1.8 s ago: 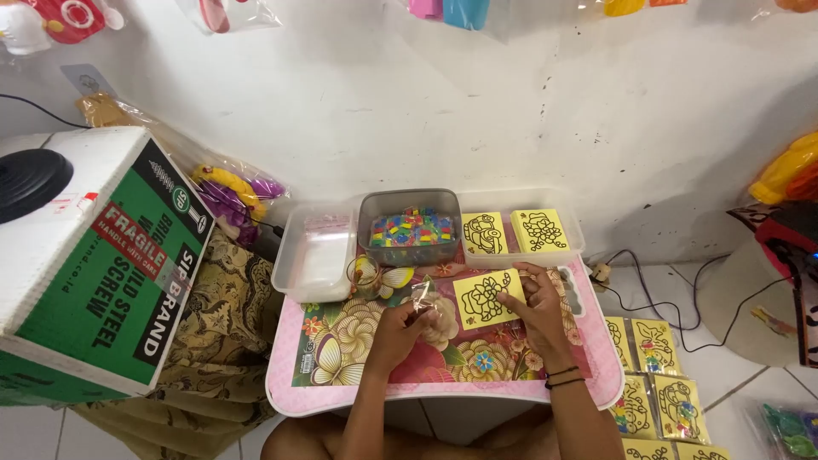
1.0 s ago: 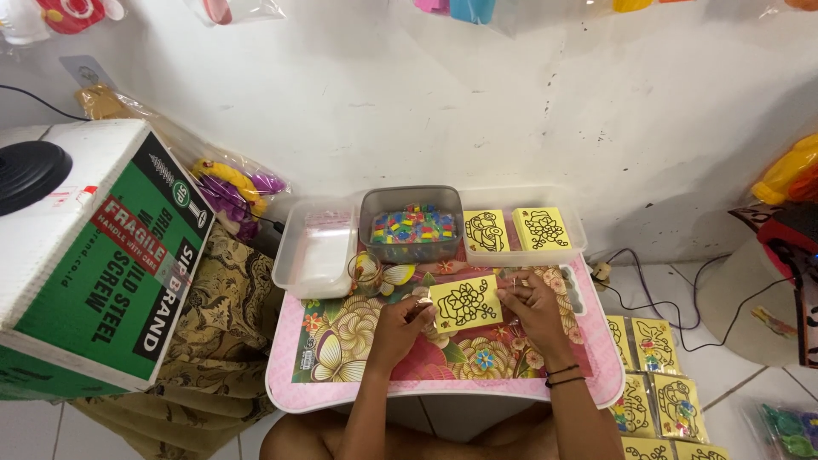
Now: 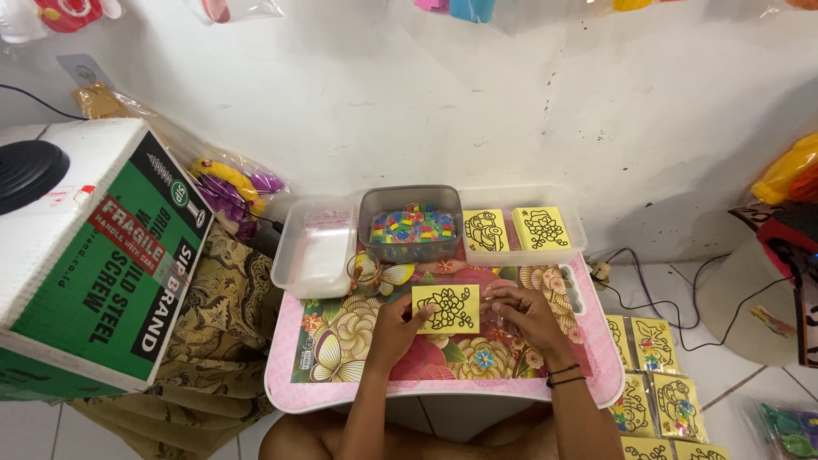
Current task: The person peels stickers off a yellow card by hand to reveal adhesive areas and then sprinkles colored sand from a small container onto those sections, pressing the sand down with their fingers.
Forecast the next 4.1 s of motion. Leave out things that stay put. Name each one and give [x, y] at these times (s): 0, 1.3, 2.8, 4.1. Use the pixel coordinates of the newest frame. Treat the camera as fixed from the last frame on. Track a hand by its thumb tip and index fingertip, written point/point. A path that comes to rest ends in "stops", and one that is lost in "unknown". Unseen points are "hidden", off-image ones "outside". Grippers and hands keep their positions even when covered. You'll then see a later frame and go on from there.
yellow picture card in clear plastic sleeve: [447, 309] [435, 296] [431, 289] [444, 306]
left hand: [436, 303]/[432, 321] [418, 297]/[422, 294] [413, 287]/[417, 290] [426, 300]/[428, 307]
right hand: [493, 305]/[485, 294] [528, 246]/[528, 233] [425, 224]/[427, 218] [506, 302]/[507, 290]

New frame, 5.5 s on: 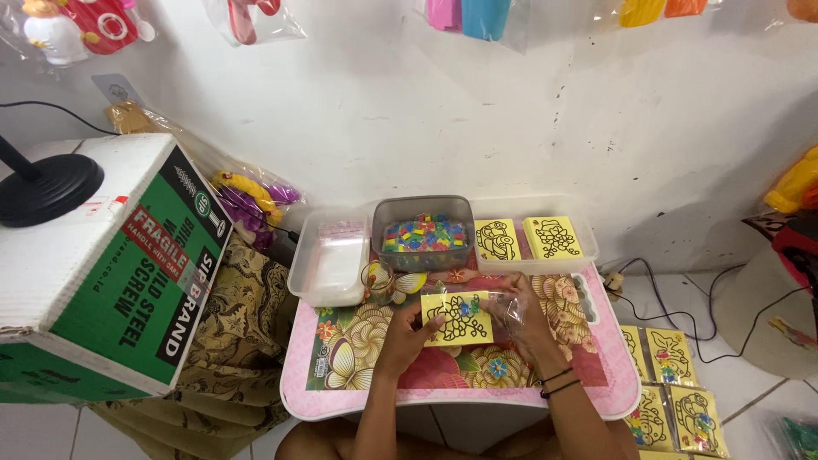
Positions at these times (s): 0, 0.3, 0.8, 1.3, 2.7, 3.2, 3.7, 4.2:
bunch of small colorful pieces: [468, 308] [465, 314] [453, 314] [445, 318] [444, 312] stops
left hand: [443, 315]/[444, 314] [443, 317]/[444, 318] [443, 320]/[444, 324] [443, 320]/[442, 328] [441, 316]/[439, 337] stops
right hand: [476, 300]/[499, 285] [471, 314]/[475, 302] [465, 313]/[473, 312] [466, 315]/[473, 313] [464, 317]/[471, 314] [463, 310]/[467, 315] [465, 314]/[463, 312] [467, 317]/[469, 316]

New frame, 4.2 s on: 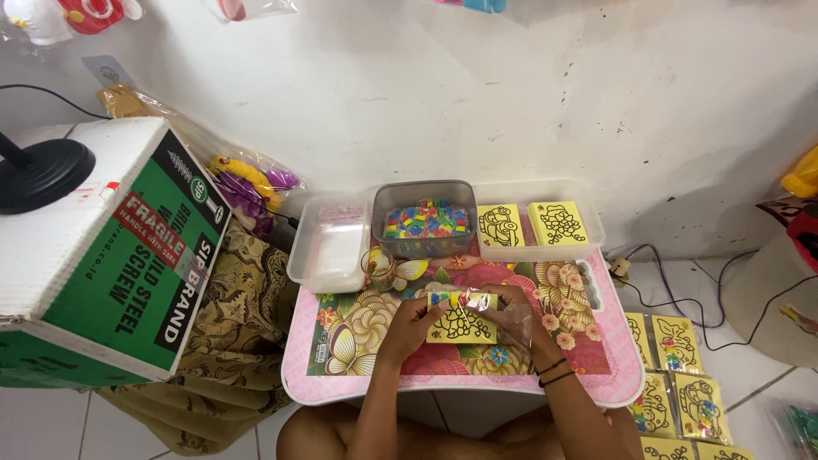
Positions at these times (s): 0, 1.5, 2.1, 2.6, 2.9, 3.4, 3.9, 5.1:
yellow picture card in clear plastic sleeve: [463, 318] [463, 317] [449, 297] [445, 297] [446, 297] [439, 311] [440, 308] [441, 300]
bunch of small colorful pieces: [446, 300] [447, 299] [427, 282] [424, 282] [424, 283] hidden hidden [415, 283]
left hand: [440, 303]/[438, 327] [444, 302]/[439, 328] [427, 287]/[433, 307] [424, 287]/[431, 305] [424, 288]/[431, 306] [417, 292]/[432, 298] [419, 298]/[432, 298] [419, 289]/[427, 306]
right hand: [471, 306]/[473, 305] [470, 300]/[469, 305] [533, 264]/[513, 276] [520, 270]/[517, 280] [542, 256]/[534, 261] [401, 270]/[379, 257] [392, 272]/[388, 271] [430, 272]/[420, 270]

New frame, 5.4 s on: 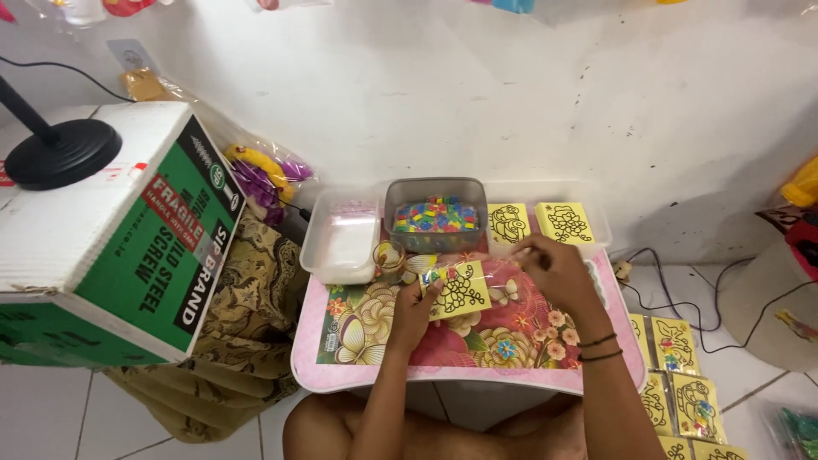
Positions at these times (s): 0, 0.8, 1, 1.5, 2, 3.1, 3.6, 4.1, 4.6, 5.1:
yellow picture card in clear plastic sleeve: [458, 290] [458, 289] [456, 290] [455, 296] [457, 297] [457, 296] [456, 293] [455, 293] [460, 292] [495, 296]
bunch of small colorful pieces: [436, 275] [438, 276] [435, 275] [436, 280] [439, 281] [439, 280] [438, 278] [437, 278] [441, 280] [488, 308]
left hand: [439, 282]/[443, 299] [440, 280]/[444, 295] [437, 281]/[441, 295] [440, 284]/[445, 300] [445, 285]/[447, 303] [443, 285]/[446, 300] [438, 283]/[443, 299] [439, 281]/[444, 299] [438, 287]/[445, 300] [457, 288]/[467, 297]
right hand: [519, 259]/[513, 253] [501, 283]/[497, 281] [487, 289]/[483, 285] [479, 314]/[478, 309] [472, 309]/[487, 303] [488, 297]/[491, 294] [494, 294]/[477, 295] [510, 284]/[484, 281] [485, 304]/[494, 274] [509, 276]/[530, 246]

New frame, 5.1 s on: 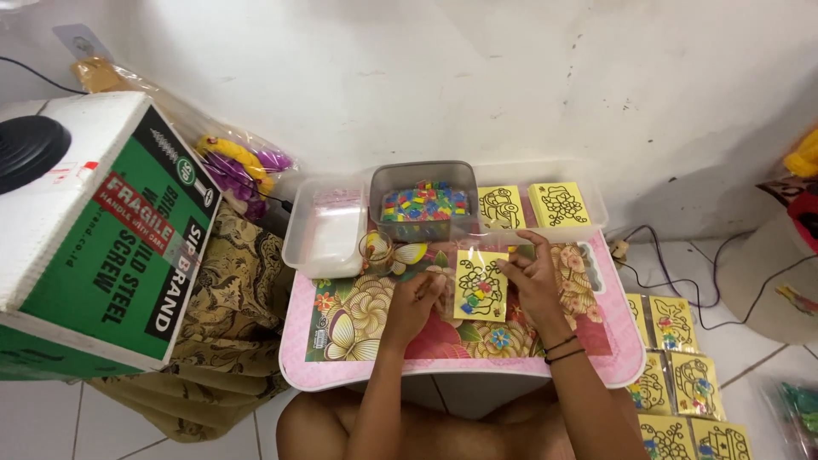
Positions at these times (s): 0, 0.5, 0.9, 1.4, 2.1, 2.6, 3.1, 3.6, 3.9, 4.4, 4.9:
yellow picture card in clear plastic sleeve: [482, 285] [472, 304] [472, 307] [470, 305] [469, 308] [467, 308] [469, 305] [473, 298] [465, 296] stops
bunch of small colorful pieces: [476, 298] [469, 317] [468, 320] [466, 319] [465, 320] [463, 320] [468, 317] [466, 307] [461, 308] [462, 304] [464, 300]
left hand: [442, 278]/[453, 287] [439, 280]/[430, 251] [439, 282]/[426, 251] [440, 277]/[434, 256] [438, 278]/[441, 272] [434, 277]/[439, 275] [431, 283]/[434, 269] [460, 298]/[462, 284] [457, 291]/[458, 278] [461, 292]/[457, 265] [459, 292]/[457, 265]
right hand: [496, 264]/[518, 232] [485, 278]/[497, 237] [486, 279]/[491, 246] [485, 273]/[483, 260] [483, 277]/[486, 271] [482, 277]/[482, 272] [483, 274]/[485, 260] [485, 268]/[487, 263] [466, 288]/[467, 267] stops

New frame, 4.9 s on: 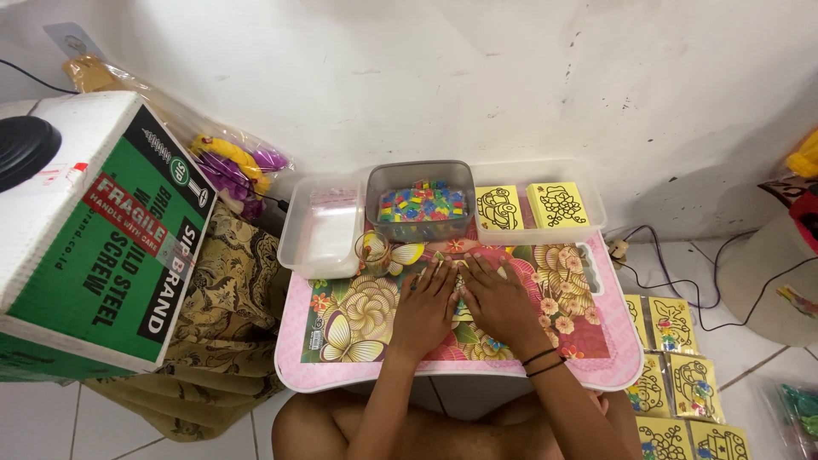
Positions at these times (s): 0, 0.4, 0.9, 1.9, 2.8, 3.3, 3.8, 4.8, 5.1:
yellow picture card in clear plastic sleeve: [461, 296] [470, 292] [472, 294] [475, 298] [478, 296] [483, 290] [623, 326] [729, 452] [709, 424]
bunch of small colorful pieces: [462, 301] [463, 297] [466, 303] [474, 310] [477, 308] [483, 301] [632, 330] [689, 404] [704, 424]
left hand: [458, 292]/[456, 266] [458, 292]/[458, 264] [462, 295]/[460, 267] [436, 291]/[419, 250] [444, 288]/[446, 267] [439, 288]/[439, 269] [441, 300]/[445, 283] [434, 299]/[439, 287] [431, 302]/[436, 289]
right hand: [463, 288]/[460, 266] [482, 278]/[487, 255] [484, 275]/[489, 259] [494, 271]/[492, 258] [492, 273]/[488, 269] [503, 267]/[497, 263] [652, 316]/[654, 300] [764, 451]/[759, 430] [724, 403]/[723, 390]

